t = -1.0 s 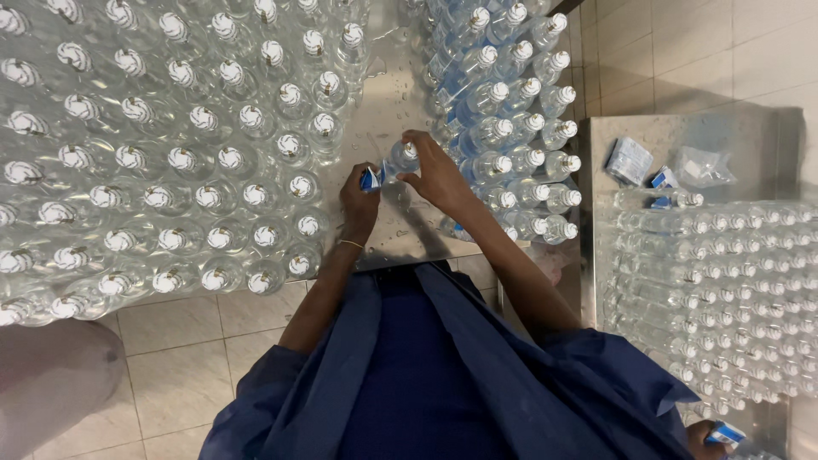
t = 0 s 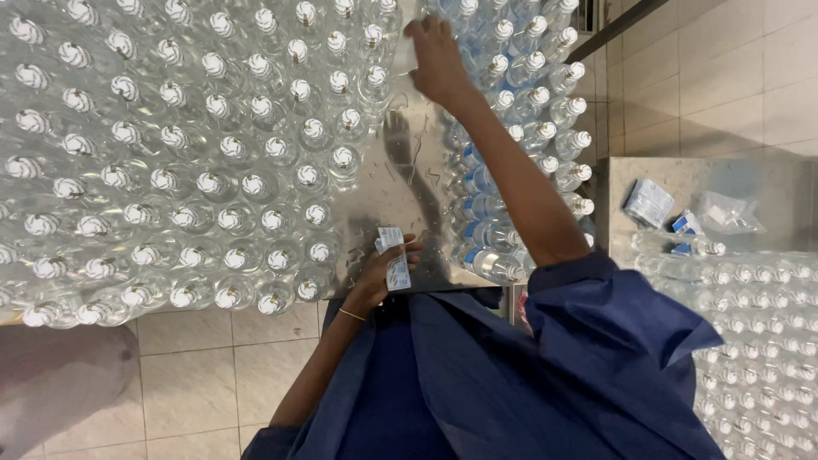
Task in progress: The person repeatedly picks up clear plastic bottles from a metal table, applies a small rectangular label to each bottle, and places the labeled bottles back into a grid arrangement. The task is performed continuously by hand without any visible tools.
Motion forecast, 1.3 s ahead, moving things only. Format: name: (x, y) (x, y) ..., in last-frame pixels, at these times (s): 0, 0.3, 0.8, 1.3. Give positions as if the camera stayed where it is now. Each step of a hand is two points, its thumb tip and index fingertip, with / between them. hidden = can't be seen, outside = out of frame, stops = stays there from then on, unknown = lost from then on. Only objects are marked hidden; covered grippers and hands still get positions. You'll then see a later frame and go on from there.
clear unlabeled bottle with white cap: (374, 84) (375, 88) (423, 203) (428, 213)
stack of blue and white labels: (394, 257) (396, 259) (398, 275) (398, 297)
left hand: (404, 245)/(413, 237) (406, 248)/(415, 243) (404, 259)/(422, 257) (421, 276)/(432, 276)
right hand: (429, 69)/(411, 33) (361, 99)/(370, 78) (418, 204)/(427, 180) (425, 268)/(430, 239)

